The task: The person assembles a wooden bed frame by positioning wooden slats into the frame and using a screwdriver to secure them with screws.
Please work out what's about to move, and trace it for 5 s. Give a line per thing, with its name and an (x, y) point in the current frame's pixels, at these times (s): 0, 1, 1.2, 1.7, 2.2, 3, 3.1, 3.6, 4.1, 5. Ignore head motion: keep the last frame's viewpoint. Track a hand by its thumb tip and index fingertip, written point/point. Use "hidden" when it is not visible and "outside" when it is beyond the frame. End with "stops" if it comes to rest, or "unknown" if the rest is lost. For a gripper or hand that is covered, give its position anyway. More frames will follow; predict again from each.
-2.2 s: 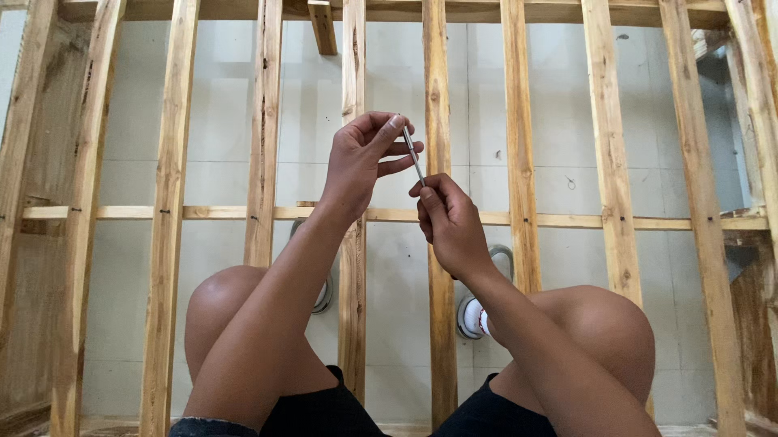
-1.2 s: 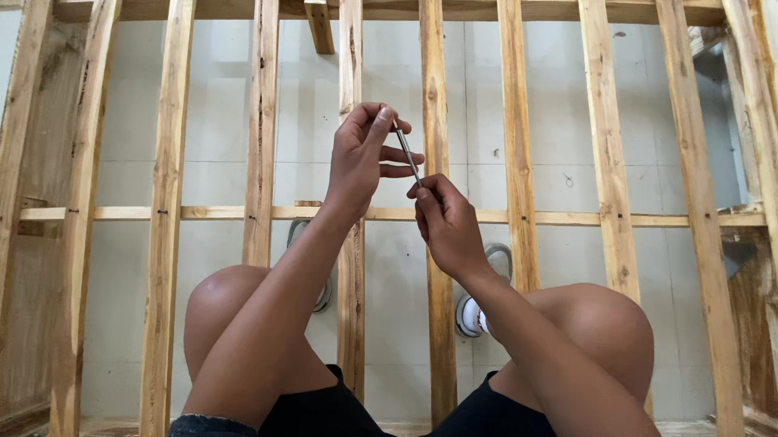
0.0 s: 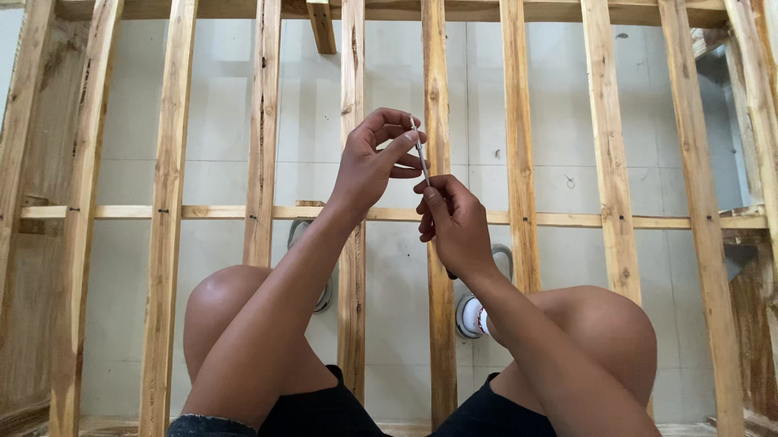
screwdriver with red and black handle: (429, 194) (421, 199) (423, 197) (465, 166) (468, 166) (484, 158) (483, 157) (488, 159) (477, 159) (484, 152)
pale wooden slat: (353, 103) (353, 103) (353, 103) (353, 103) (367, 119) (369, 115) (367, 114) (367, 116) (363, 113) (375, 115)
left hand: (415, 133)/(415, 123) (414, 124)/(412, 122) (410, 121)/(410, 120) (378, 250)/(336, 250) (371, 258)/(349, 265) (370, 258)/(349, 262) (368, 257)/(347, 261) (360, 257)/(338, 265) (358, 257)/(338, 266) (372, 257)/(350, 262)
right hand: (431, 189)/(415, 191) (422, 191)/(404, 197) (426, 190)/(407, 197) (469, 166)/(451, 174) (469, 169)/(451, 177) (484, 162)/(465, 170) (484, 161)/(465, 169) (491, 163)/(471, 174) (480, 162)/(461, 173) (487, 155)/(470, 164)

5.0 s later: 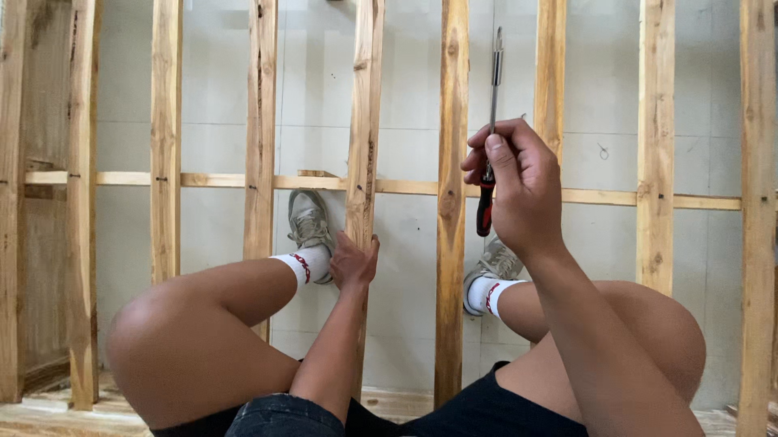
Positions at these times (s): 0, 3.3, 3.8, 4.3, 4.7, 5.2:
screwdriver with red and black handle: (491, 134) hidden hidden hidden (414, 181) (426, 185)
pale wooden slat: (367, 83) (347, 155) (337, 153) (341, 162) (330, 89) (317, 70)
left hand: (373, 236)/(350, 240) (358, 175)/(349, 188) (350, 173)/(349, 189) (359, 206)/(351, 220) (367, 247)/(354, 256) (381, 246)/(351, 238)

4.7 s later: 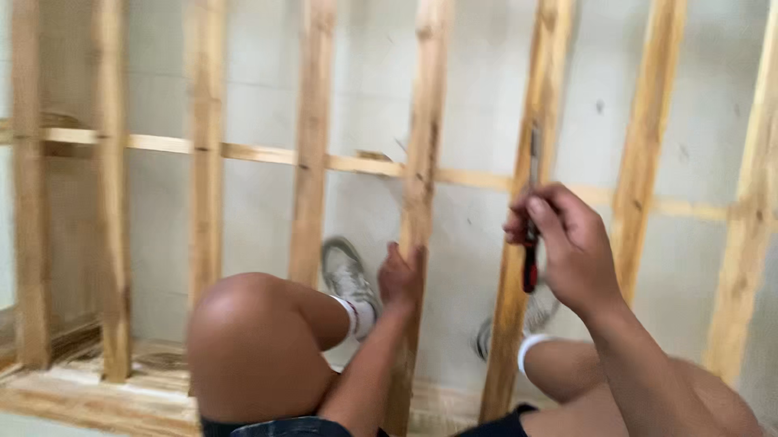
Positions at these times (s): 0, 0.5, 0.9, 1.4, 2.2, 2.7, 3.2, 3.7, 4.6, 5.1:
screwdriver with red and black handle: (532, 206) (542, 211) (535, 216) (534, 220) (573, 212) (604, 207) (554, 202) (417, 224) (113, 229) (101, 232)
pale wooden slat: (429, 73) (441, 43) (443, 37) (449, 28) (583, 32) outside outside (234, 25) (214, 39) (214, 39)
left hand: (421, 245)/(403, 251) (442, 250)/(406, 234) (431, 247)/(406, 233) (437, 247)/(409, 239) (494, 256)/(465, 242) outside outside (271, 247)/(242, 242) (89, 278)/(52, 262) (61, 265)/(36, 257)
right hand: (537, 199)/(518, 207) (545, 204)/(525, 210) (537, 209)/(516, 213) (537, 213)/(513, 224) (573, 206)/(549, 212) (611, 200)/(576, 205) (559, 194)/(532, 200) (413, 222)/(404, 226) (106, 230)/(116, 244) (94, 237)/(108, 250)

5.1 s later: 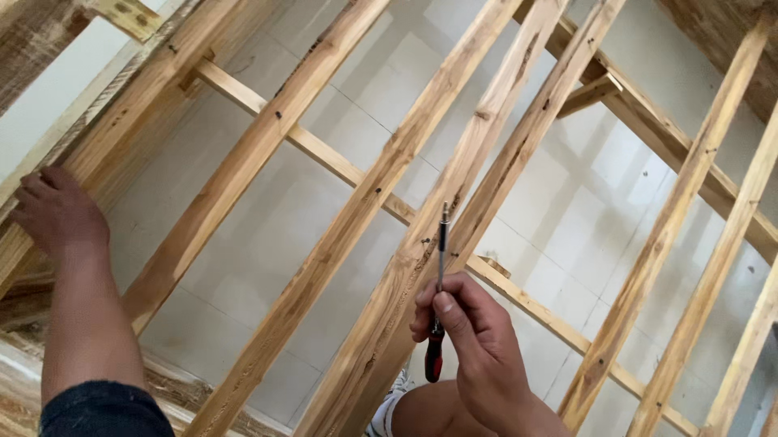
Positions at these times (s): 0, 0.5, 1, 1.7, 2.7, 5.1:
screwdriver with red and black handle: (439, 291) (444, 298) (440, 300) (445, 300) (488, 332) (641, 355)
wooden slat with dark streak: (326, 58) (326, 58) (326, 58) (353, 45) (321, 136) outside
left hand: (71, 193)/(43, 167) (109, 209)/(37, 177) (111, 207)/(47, 180) (229, 211)/(201, 191) (292, 245)/(263, 228) unknown
right hand: (441, 297)/(422, 308) (449, 305)/(427, 313) (444, 307)/(422, 316) (452, 305)/(427, 313) (499, 305)/(486, 307) (655, 325)/(651, 290)

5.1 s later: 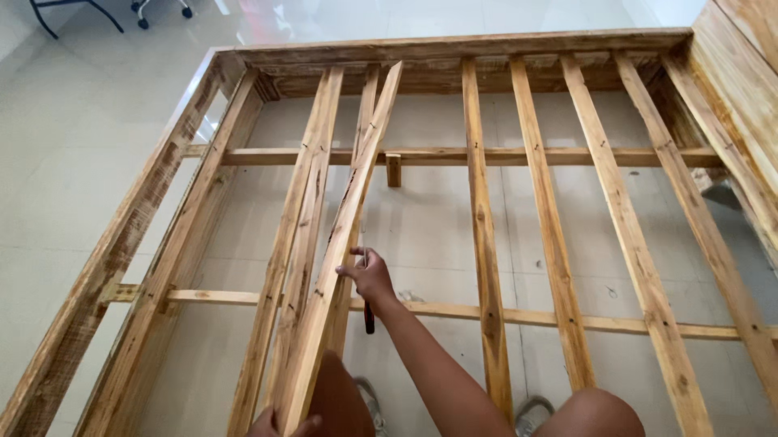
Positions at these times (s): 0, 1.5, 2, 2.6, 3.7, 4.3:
screwdriver with red and black handle: (367, 285) (405, 257) (417, 301) (418, 393) (506, 322) (539, 338)
wooden slat with dark streak: (349, 212) (390, 209) (390, 220) (399, 275) (362, 258) (401, 231)
right hand: (338, 267)/(349, 253) (392, 246)/(396, 235) (392, 286)/(407, 297) outside/(413, 411) (483, 321)/(488, 322) (516, 331)/(526, 338)

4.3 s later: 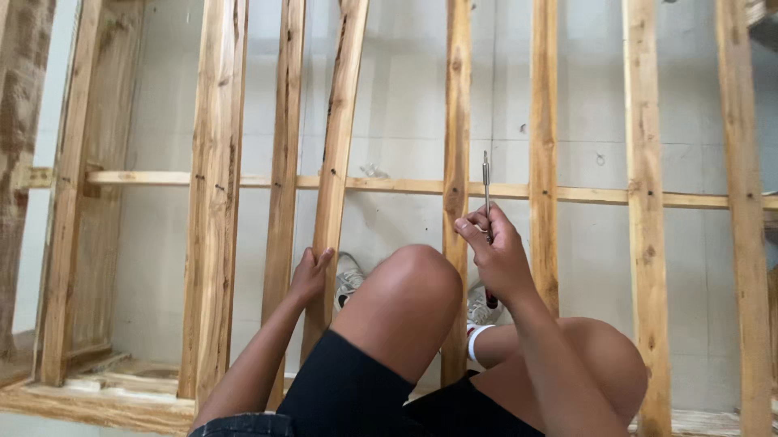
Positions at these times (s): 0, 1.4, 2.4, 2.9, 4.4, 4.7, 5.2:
screwdriver with red and black handle: (489, 228) (476, 234) (456, 262) (453, 254) (458, 234) (452, 232) (447, 230)
pale wooden slat: (227, 95) (190, 240) (205, 112) stops
wooden slat with dark streak: (343, 95) (289, 199) (318, 125) (333, 111) (330, 97) (331, 102) (324, 104)
left hand: (330, 250)/(322, 262) (239, 321)/(221, 319) (291, 355)/(275, 358) (323, 345)/(301, 346) (330, 220)/(310, 218) (328, 222)/(306, 220) (322, 215)/(300, 215)
right hand: (462, 220)/(474, 228) (459, 243)/(460, 247) (433, 255)/(435, 260) (427, 248)/(448, 259) (430, 236)/(449, 248) (427, 239)/(444, 250) (424, 236)/(443, 245)

